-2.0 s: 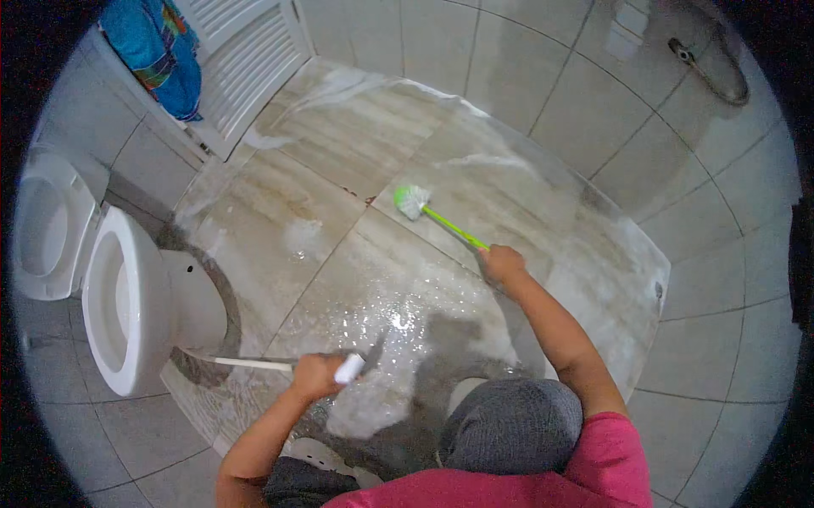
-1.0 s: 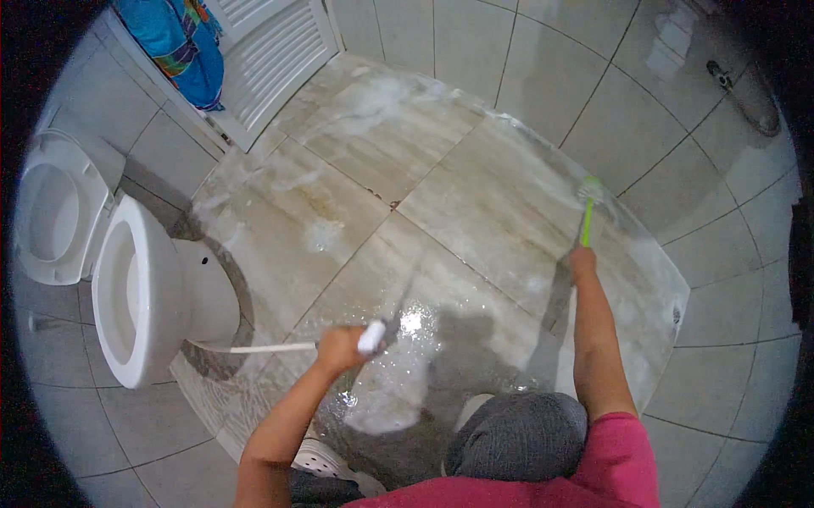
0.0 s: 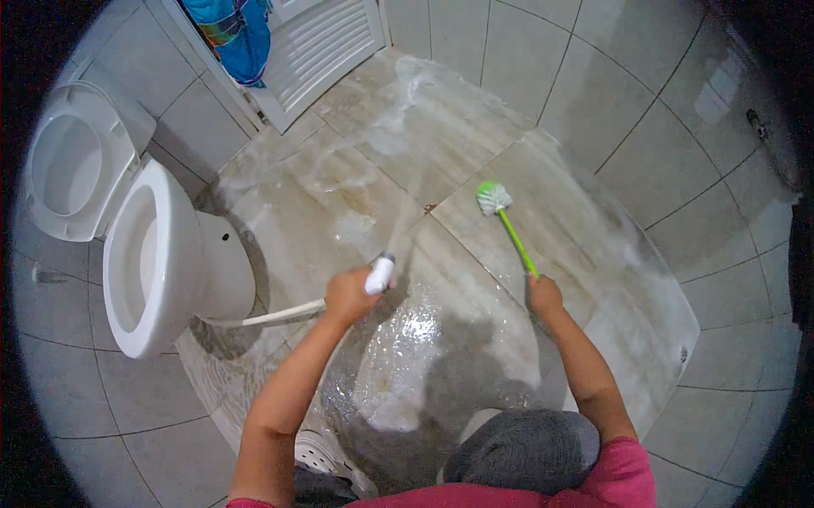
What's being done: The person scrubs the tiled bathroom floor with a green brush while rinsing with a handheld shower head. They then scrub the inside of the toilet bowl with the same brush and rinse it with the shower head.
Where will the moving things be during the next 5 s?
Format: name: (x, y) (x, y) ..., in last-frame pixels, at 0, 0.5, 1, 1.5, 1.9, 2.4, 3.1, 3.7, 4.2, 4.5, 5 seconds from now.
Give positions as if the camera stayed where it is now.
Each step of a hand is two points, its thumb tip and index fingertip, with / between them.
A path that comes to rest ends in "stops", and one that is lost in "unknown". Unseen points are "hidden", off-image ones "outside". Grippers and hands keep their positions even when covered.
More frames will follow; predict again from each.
green toilet brush: (509, 227) (549, 227) (547, 228) (488, 166) (385, 224) (424, 283) (529, 246) (527, 285) (598, 291) (623, 362) (626, 310)
white handheld shower head with hose: (378, 277) (357, 232) (354, 240) (248, 339) (250, 413) (277, 400) (269, 369) (289, 345) (295, 340) (304, 339) (313, 330)
left hand: (391, 285)/(372, 282) (374, 236)/(354, 240) (373, 244)/(353, 250) (264, 344)/(251, 351) (265, 418)/(249, 417) (280, 411)/(271, 403) (279, 384)/(266, 377) (298, 360)/(287, 351) (303, 357)/(291, 347) (311, 357)/(303, 344) (319, 349)/(313, 335)
right hand: (530, 275)/(538, 285) (555, 271)/(560, 284) (554, 272)/(559, 287) (489, 204)/(490, 208) (434, 249)/(443, 252) (477, 309)/(491, 306) (529, 296)/(536, 310) (529, 349)/(534, 350) (580, 338)/(583, 345) (609, 408)/(605, 417) (627, 359)/(627, 365)

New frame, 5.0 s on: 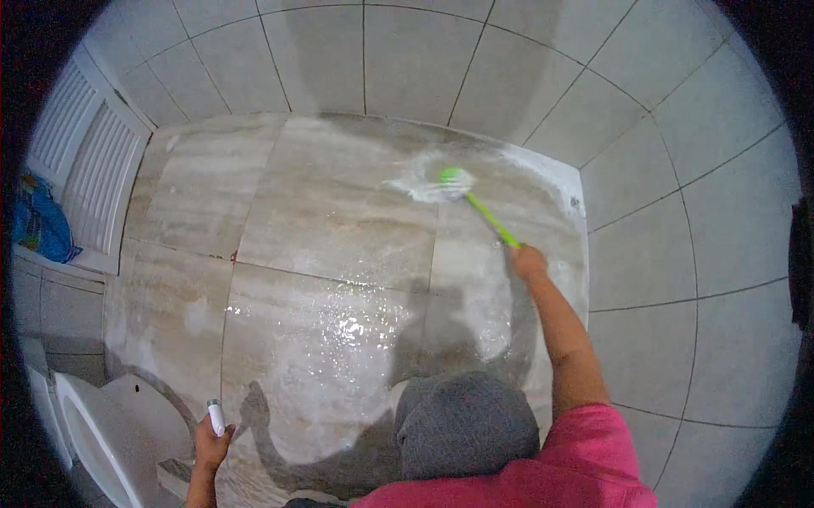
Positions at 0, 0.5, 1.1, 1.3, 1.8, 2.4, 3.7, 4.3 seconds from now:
green toilet brush: (480, 207) (452, 183) (349, 173) (364, 144) (253, 194) (216, 259) (283, 407) (328, 385)
white handheld shower head with hose: (216, 419) (212, 397) (218, 389) (232, 391) (260, 406) (254, 421) (187, 419) (186, 422)
left hand: (231, 430)/(220, 423) (226, 412)/(214, 404) (229, 397)/(219, 394) (241, 399)/(233, 395) (265, 415)/(253, 406) (258, 428)/(253, 423) (200, 437)/(193, 425) (195, 437)/(190, 427)
right hand: (513, 248)/(519, 252) (486, 221)/(493, 229) (385, 205)/(399, 207) (369, 188)/(379, 185) (272, 228)/(289, 225) (249, 291)/(266, 286) (319, 397)/(337, 382) (377, 379)/(398, 365)

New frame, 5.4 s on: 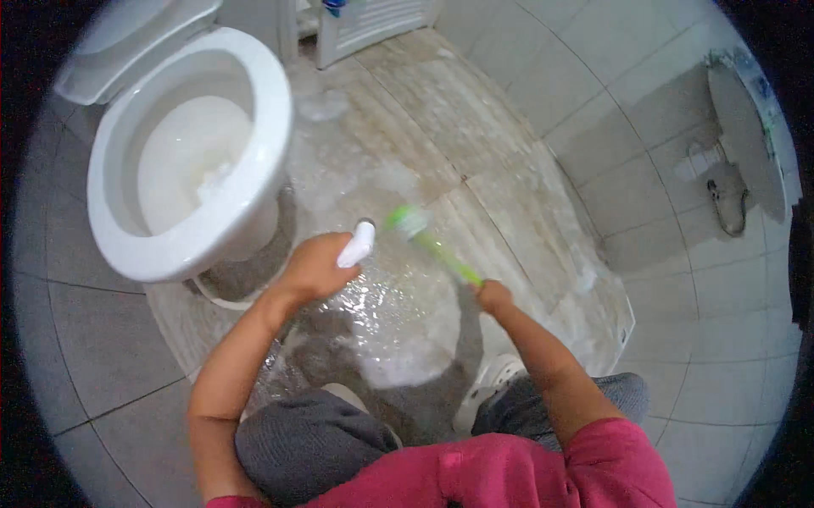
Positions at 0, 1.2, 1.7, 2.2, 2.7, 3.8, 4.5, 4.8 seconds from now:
green toilet brush: (432, 246) (529, 147) (490, 105) (327, 131) (370, 240) (430, 137) (454, 212) (520, 152)
white handheld shower head with hose: (356, 246) (378, 218) (387, 225) (400, 254) (400, 260) (394, 240) (399, 213) (399, 218)
left hand: (354, 269)/(350, 256) (379, 232)/(372, 221) (389, 235)/(382, 222) (398, 264)/(390, 251) (396, 271)/(391, 258) (388, 251)/(387, 237) (394, 224)/(394, 211) (393, 227)/(394, 216)
right hand: (467, 284)/(479, 292) (512, 168)/(512, 181) (492, 135)/(499, 142) (369, 137)/(380, 140) (407, 208)/(406, 204) (449, 174)/(456, 186) (503, 219)/(512, 225) (509, 176)/(506, 187)

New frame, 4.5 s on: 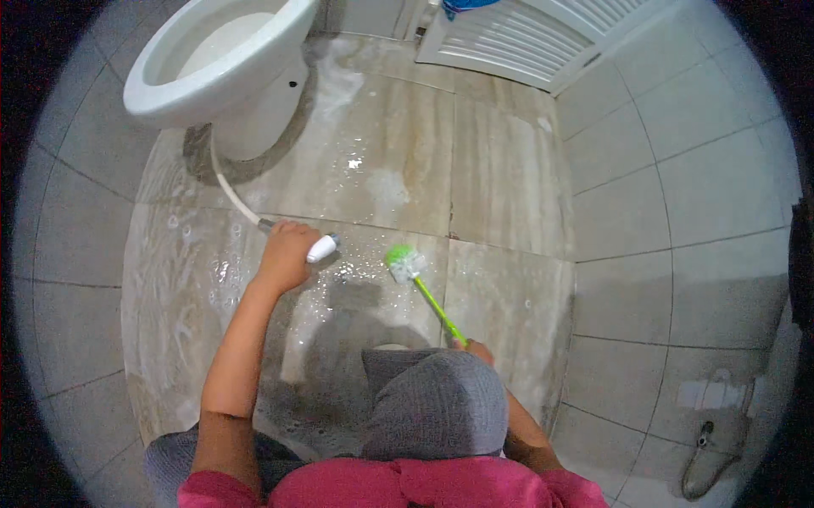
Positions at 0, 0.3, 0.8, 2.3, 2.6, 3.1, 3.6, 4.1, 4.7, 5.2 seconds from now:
green toilet brush: (425, 292) (550, 289) (499, 194) (246, 257) (226, 233) (164, 256) (160, 380) (207, 325) (229, 344) (371, 227)
white handheld shower head with hose: (319, 250) (316, 254) (282, 264) (126, 300) (127, 305) (136, 303) (132, 298) (114, 311) (133, 323) (162, 322)
left hand: (305, 256)/(315, 245) (302, 258)/(312, 249) (270, 271)/(280, 260) (122, 305)/(122, 293) (124, 312)/(123, 299) (133, 309)/(131, 296) (131, 306)/(128, 293) (112, 316)/(107, 303) (129, 324)/(129, 316) (155, 327)/(159, 317)
right hand: (461, 339)/(471, 351) (518, 302)/(506, 310) (506, 236)/(512, 248) (296, 283)/(315, 277) (261, 259)/(287, 261) (225, 269)/(247, 262) (195, 333)/(200, 320) (222, 318)/(245, 310) (276, 349)/(297, 343) (373, 289)/(379, 289)

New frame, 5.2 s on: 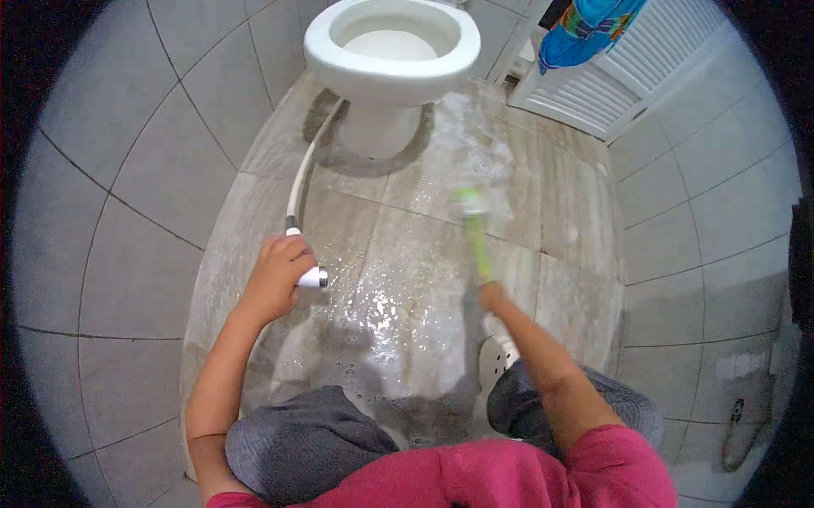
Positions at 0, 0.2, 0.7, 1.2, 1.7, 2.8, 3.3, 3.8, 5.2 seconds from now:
green toilet brush: (477, 236) (377, 291) (483, 264) (538, 217) (436, 208) (411, 197) (525, 191) (569, 219) (565, 265)
white handheld shower head with hose: (308, 274) (315, 283) (334, 271) (409, 274) (432, 281) (427, 290) (433, 287) (437, 281) (442, 273)
left hand: (293, 280)/(309, 268) (298, 287)/(316, 274) (318, 277)/(337, 265) (398, 282)/(414, 265) (427, 289)/(435, 274) (422, 298)/(430, 281) (428, 292)/(436, 279) (430, 291)/(441, 275) (435, 281)/(442, 269)
right hand: (474, 290)/(477, 293) (439, 303)/(453, 304) (527, 300)/(530, 295) (550, 261)/(553, 264) (485, 229)/(490, 235) (455, 226)/(459, 231) (523, 229)/(525, 238) (558, 244)/(557, 258) (575, 310)/(572, 321)

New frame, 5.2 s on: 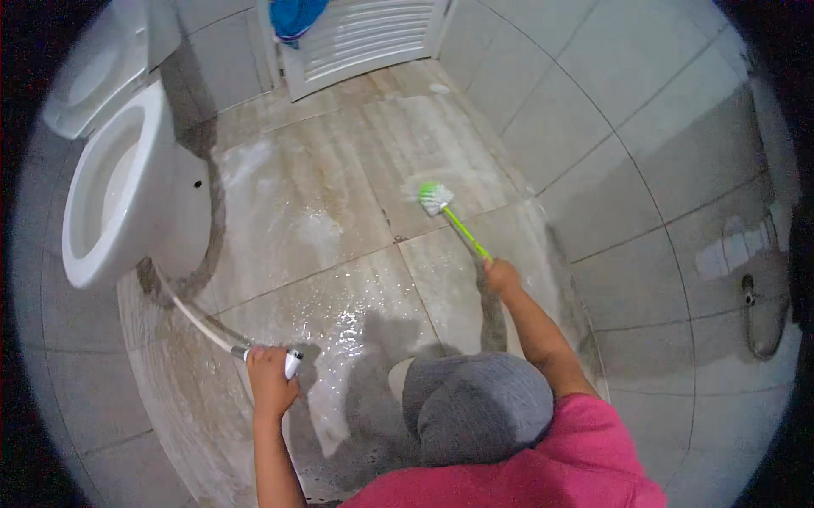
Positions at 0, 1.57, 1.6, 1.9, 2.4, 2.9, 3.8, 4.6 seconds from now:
green toilet brush: (453, 220) (374, 143) (350, 156) (409, 137) (270, 204) (268, 278) (431, 195) (300, 296)
white handheld shower head with hose: (289, 363) (302, 339) (303, 339) (296, 371) (306, 354) (292, 370) stops
left hand: (288, 374)/(285, 360) (304, 354)/(299, 338) (305, 353)/(299, 336) (299, 379)/(294, 361) (306, 364)/(301, 346) (292, 381)/(287, 362) stops
right hand: (492, 260)/(499, 270) (413, 176)/(416, 183) (389, 187)/(396, 194) (421, 169)/(428, 178) (317, 207)/(328, 208) (320, 255)/(336, 251) (438, 236)/(452, 249) (357, 272)/(373, 261)

